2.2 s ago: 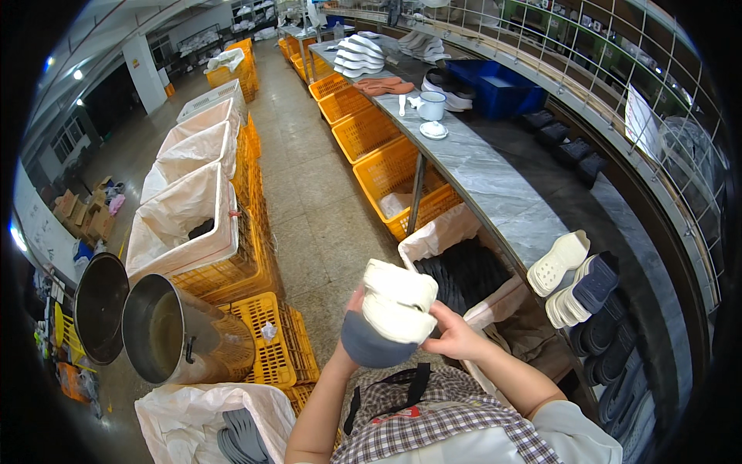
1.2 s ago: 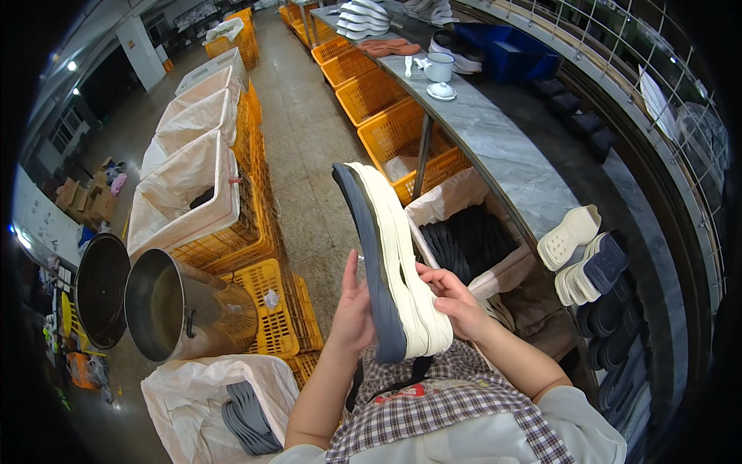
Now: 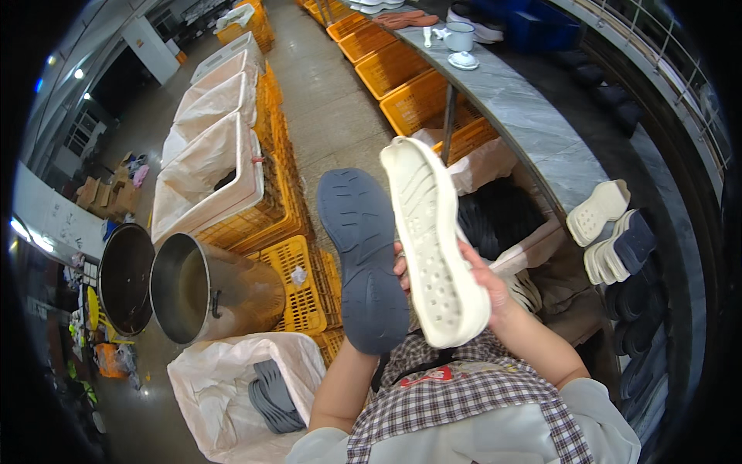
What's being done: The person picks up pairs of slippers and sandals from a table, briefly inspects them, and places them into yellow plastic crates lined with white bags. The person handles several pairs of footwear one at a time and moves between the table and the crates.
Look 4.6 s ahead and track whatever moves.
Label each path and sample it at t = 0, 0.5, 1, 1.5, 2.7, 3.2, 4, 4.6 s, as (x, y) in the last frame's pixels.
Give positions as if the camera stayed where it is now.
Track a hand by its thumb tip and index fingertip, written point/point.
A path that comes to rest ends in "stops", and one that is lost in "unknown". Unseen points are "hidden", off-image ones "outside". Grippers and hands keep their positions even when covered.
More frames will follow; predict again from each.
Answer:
dark blue-gray shoe sole: (364, 260) (362, 259) (412, 263) (589, 190) hidden hidden hidden (615, 196)
stack of cream shoe soles: (434, 241) (449, 235) (433, 262) (548, 194) (601, 231) stops
stack of black shoe soles: (627, 115) (627, 115) (627, 115) (627, 115) (627, 115) (621, 112) (611, 109) (503, 54)
stack of black shoe soles: (611, 95) (611, 95) (611, 95) (611, 95) (611, 95) (611, 95) (611, 95) (482, 61)
left hand: (378, 259)/(404, 246) (363, 259)/(392, 241) (406, 251)/(422, 245) (415, 249)/(409, 228) (407, 170)/(406, 169) (439, 143)/(438, 143) (434, 141)/(434, 142) (414, 87)/(414, 74)
right hand: (471, 272)/(433, 240) (485, 268)/(457, 235) (452, 281)/(442, 253) (585, 208)/(572, 196) (629, 131)/(634, 139) (642, 135)/(644, 144) (616, 113)/(618, 120) (517, 84)/(523, 85)

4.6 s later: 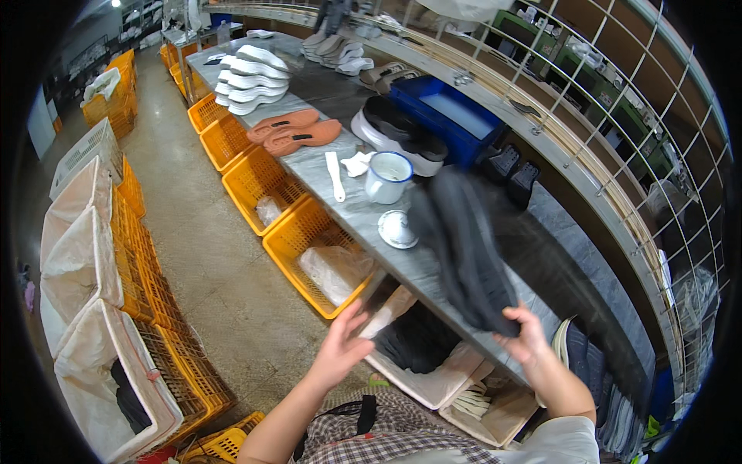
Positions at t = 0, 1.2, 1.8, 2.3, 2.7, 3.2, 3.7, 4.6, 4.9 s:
stack of black shoe soles: (481, 249) (290, 337) (286, 321) (296, 307) (314, 343) (314, 340) (361, 342) (511, 315) (522, 317)
stack of black shoe soles: (446, 255) (253, 348) (250, 337) (256, 336) (263, 351) (270, 346) (313, 340) (410, 321) (445, 315)
left hand: (370, 345)/(354, 303) (240, 338)/(270, 321) (258, 354)/(261, 321) (271, 346)/(265, 317) (257, 345)/(273, 326) (269, 353)/(281, 335) (312, 357)/(317, 329) (404, 333)/(408, 311) (439, 341)/(432, 303)
right hand: (508, 312)/(503, 292) (304, 376)/(300, 327) (295, 385)/(301, 318) (309, 395)/(309, 324) (325, 343)/(309, 321) (345, 357)/(328, 342) (365, 380)/(383, 322) (525, 311)/(515, 310) (490, 355)/(504, 319)

